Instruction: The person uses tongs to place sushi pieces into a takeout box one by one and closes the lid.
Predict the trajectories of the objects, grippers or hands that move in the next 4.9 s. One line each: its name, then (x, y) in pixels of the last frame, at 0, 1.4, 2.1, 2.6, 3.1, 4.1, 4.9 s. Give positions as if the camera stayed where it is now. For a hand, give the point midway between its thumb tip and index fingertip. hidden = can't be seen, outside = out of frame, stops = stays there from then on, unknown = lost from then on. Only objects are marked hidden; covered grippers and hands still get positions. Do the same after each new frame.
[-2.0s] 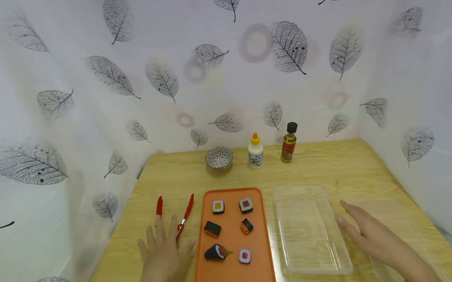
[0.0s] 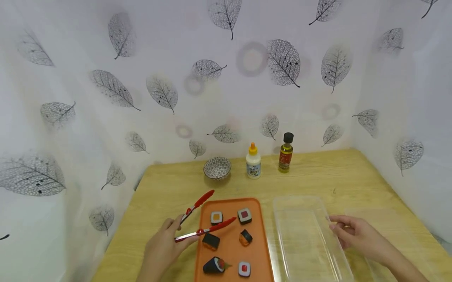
red-tipped metal tongs: (198, 220) (220, 218) (262, 207) (278, 206) (286, 210) (255, 211) (218, 233)
sushi roll with dark red center: (244, 216) (247, 210) (291, 204) (305, 208) (310, 214) stops
left hand: (192, 228) (212, 223) (250, 212) (270, 209) (278, 212) (246, 215) (211, 236)

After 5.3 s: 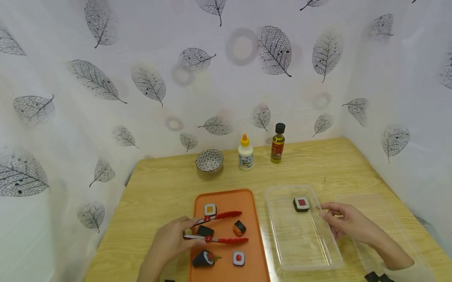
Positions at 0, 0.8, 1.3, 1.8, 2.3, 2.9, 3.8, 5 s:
red-tipped metal tongs: (212, 229) (214, 214) (248, 210) (275, 216) (286, 219) (290, 221) (262, 215) (209, 254)
small orange nigiri with seaweed band: (239, 228) (243, 211) (280, 212) (302, 222) (310, 227) (312, 230) stops
left hand: (204, 232) (204, 218) (238, 212) (265, 217) (277, 220) (281, 222) (254, 218) (198, 257)

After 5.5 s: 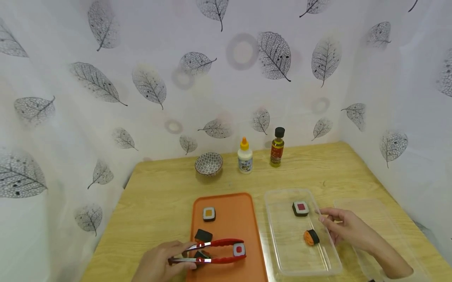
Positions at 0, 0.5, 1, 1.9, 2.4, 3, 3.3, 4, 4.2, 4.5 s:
red-tipped metal tongs: (205, 252) (224, 239) (259, 238) (290, 247) (284, 240) (226, 216) (199, 217) (184, 221) stops
sushi roll with bright red center: (239, 250) (263, 237) (296, 245) (311, 262) stops
left hand: (197, 256) (214, 241) (249, 240) (280, 248) (273, 242) (216, 223) (193, 223) (178, 229) stops

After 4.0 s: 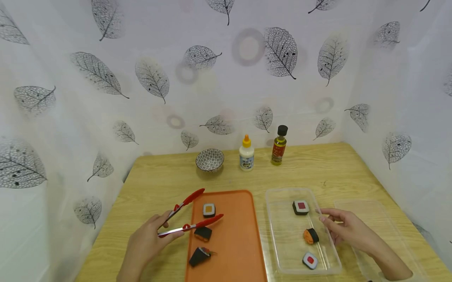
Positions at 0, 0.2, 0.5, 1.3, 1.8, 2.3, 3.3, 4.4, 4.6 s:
red-tipped metal tongs: (184, 216) (186, 217) (187, 217) (192, 214) (211, 204) (244, 202) (267, 202) (270, 204) (270, 204)
sushi roll with yellow center: (209, 210) (209, 210) (209, 210) (213, 207) (235, 196) (267, 199) (282, 205) (281, 211) (282, 222)
left hand: (178, 225) (179, 224) (180, 225) (184, 222) (203, 212) (235, 207) (258, 205) (262, 205) (263, 205)

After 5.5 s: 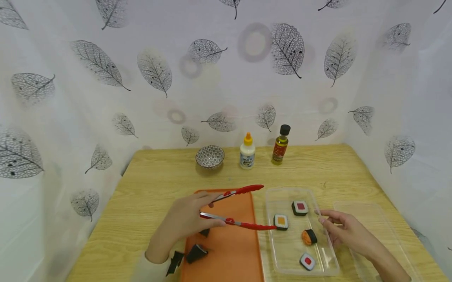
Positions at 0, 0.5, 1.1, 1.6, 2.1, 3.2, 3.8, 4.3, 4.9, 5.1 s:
red-tipped metal tongs: (232, 208) (193, 223) (172, 227) (172, 229) (173, 229) (209, 216) (245, 221) (258, 222) (273, 228) (275, 229)
rectangular seaweed sushi with orange topping: (205, 232) (205, 232) (205, 232) (205, 232) (201, 225) (240, 213) (275, 225) (281, 229) (289, 236) (291, 238)
left hand: (223, 212) (185, 228) (163, 231) (163, 233) (164, 233) (198, 221) (235, 225) (248, 226) (263, 229) (265, 230)

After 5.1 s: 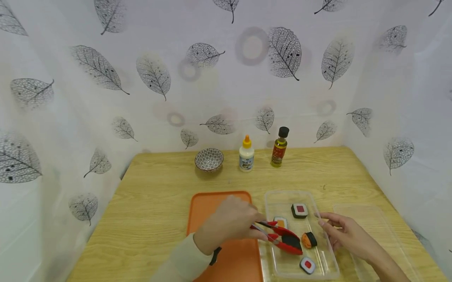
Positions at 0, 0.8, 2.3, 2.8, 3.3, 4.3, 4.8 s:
red-tipped metal tongs: (274, 233) (274, 226) (178, 260) (170, 261) (171, 262) (201, 245) (231, 239)
cone-shaped sushi hand roll: (197, 258) (197, 258) (197, 258) (197, 258) (196, 256) (227, 242) (256, 243)
left hand: (264, 234) (264, 226) (168, 264) (160, 263) (160, 265) (191, 249) (220, 243)

